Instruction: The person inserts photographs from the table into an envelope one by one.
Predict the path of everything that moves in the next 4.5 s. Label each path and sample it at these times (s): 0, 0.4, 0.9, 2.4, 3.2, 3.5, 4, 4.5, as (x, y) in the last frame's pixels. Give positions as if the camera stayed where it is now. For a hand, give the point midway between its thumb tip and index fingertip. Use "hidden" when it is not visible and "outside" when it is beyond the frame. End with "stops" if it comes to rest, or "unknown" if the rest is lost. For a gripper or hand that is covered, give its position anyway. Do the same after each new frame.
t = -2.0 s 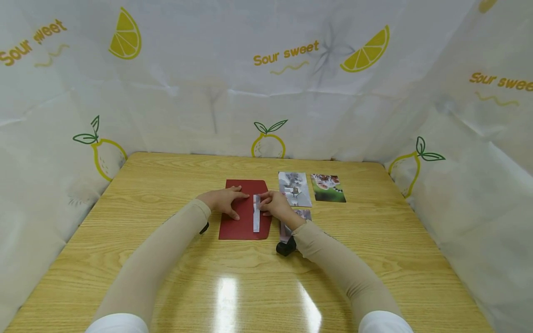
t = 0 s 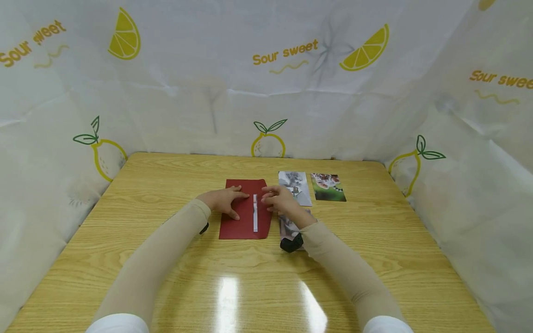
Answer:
pinkish kitten photograph: (289, 228) (289, 228) (289, 228) (294, 228) (293, 224) (292, 218) (288, 213) (280, 209)
right hand: (268, 195) (289, 187) (314, 195) (316, 218) (317, 205) (318, 200) (314, 195) (308, 192)

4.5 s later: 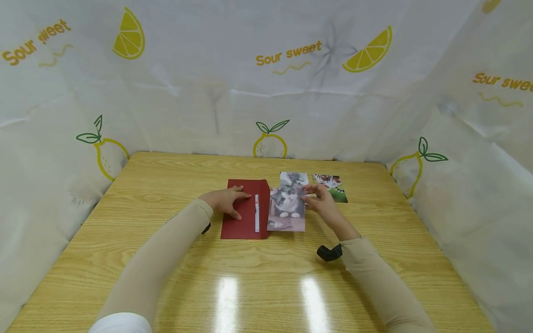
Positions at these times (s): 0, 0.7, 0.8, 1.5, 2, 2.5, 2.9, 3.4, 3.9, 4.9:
pinkish kitten photograph: (286, 209) (279, 209) (279, 209) (276, 212) (275, 215) (273, 216) (273, 216) (270, 214) (269, 213) (265, 213)
right hand: (310, 193) (302, 193) (301, 193) (298, 197) (295, 199) (292, 200) (293, 203) (288, 201) (285, 200) (276, 200)

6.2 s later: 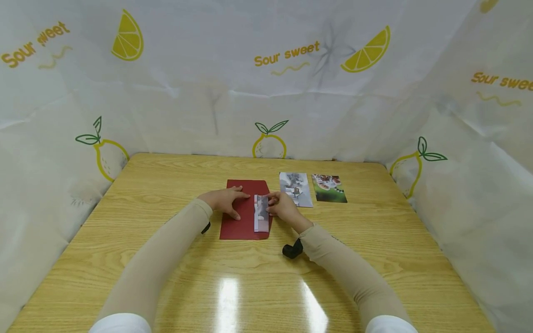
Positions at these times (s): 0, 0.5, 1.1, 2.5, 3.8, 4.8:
right hand: (271, 203) (269, 205) (266, 205) (265, 207) (300, 175) (348, 176)

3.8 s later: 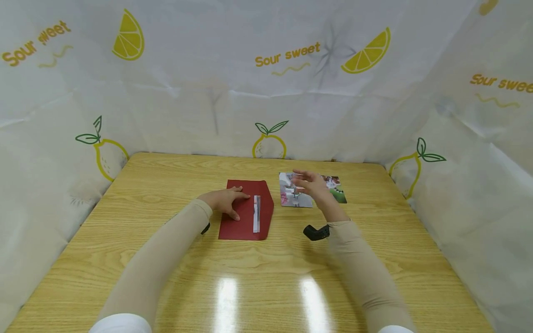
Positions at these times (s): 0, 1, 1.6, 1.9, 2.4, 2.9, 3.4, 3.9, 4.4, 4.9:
green tiger photograph: (335, 188) (335, 188) (335, 188) (328, 189) (329, 188) (334, 190) (336, 185) (315, 179) (293, 187) (280, 199)
right hand: (300, 175) (348, 176) (350, 189) (348, 191) (346, 194) (352, 190) (352, 187) (331, 182) (309, 192) (294, 205)

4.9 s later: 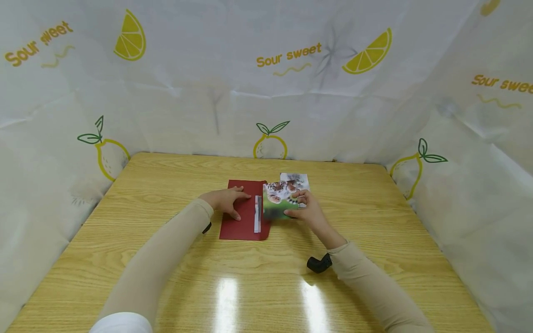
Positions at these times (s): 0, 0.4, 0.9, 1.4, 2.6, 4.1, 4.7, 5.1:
green tiger photograph: (281, 200) (279, 207) (279, 209) (279, 211) (276, 216) (271, 214) (268, 213) (267, 213)
right hand: (295, 205) (292, 212) (292, 213) (292, 214) (288, 220) (285, 211) (279, 210) (276, 209)

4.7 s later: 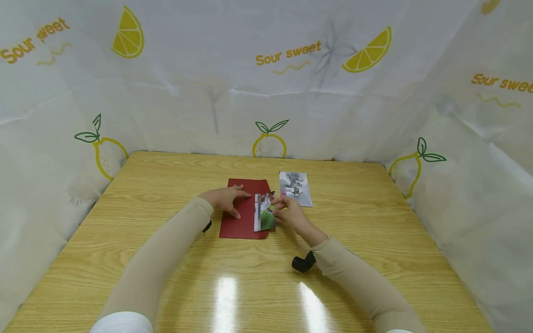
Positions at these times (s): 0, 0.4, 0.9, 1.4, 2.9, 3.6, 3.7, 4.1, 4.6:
right hand: (278, 209) (275, 209) (273, 209) (273, 207) (268, 210) (267, 210) (267, 211) (266, 211) (274, 201)

